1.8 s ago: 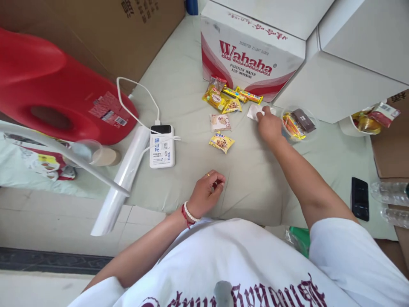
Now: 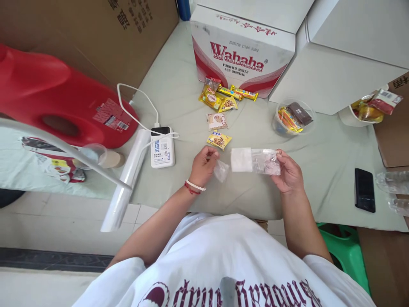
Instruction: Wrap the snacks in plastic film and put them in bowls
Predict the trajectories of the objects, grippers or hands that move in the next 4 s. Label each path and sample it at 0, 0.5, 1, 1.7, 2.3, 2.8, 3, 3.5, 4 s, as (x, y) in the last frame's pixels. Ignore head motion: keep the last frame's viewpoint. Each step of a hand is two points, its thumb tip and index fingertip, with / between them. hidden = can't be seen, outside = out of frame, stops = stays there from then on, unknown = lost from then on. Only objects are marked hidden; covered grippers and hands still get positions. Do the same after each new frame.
clear plastic film: (263, 162) (267, 183) (251, 186) (261, 171) (251, 170) (249, 175) (253, 169) (260, 179) (255, 176)
white square packet: (241, 159) (221, 163) stops
left hand: (221, 153)/(217, 157) (260, 175)/(257, 169) (210, 193)/(209, 190) (251, 174)/(252, 176) (248, 167)/(245, 166) (240, 162)/(232, 159) (247, 174)/(239, 172) (254, 181)/(246, 179) (243, 171)/(236, 168)
right hand: (276, 155)/(276, 159) (282, 173)/(280, 177) (281, 162)/(282, 165) (276, 154)/(275, 158) (252, 168)/(252, 169) (262, 160)/(264, 163) (265, 160)/(267, 162) (274, 160)/(273, 162) (268, 176)/(268, 169)

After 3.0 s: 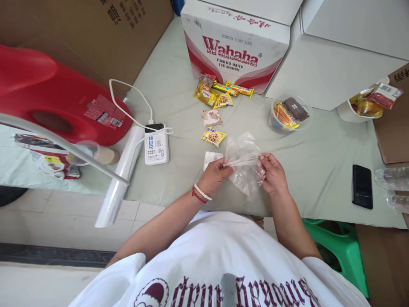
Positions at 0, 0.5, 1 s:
clear plastic film: (243, 164) (249, 174) (244, 172)
left hand: (240, 170)/(232, 168) (247, 177)/(240, 175) (236, 167)/(230, 164)
right hand: (259, 156)/(262, 158) (267, 156)/(268, 159) (261, 172)/(263, 165)

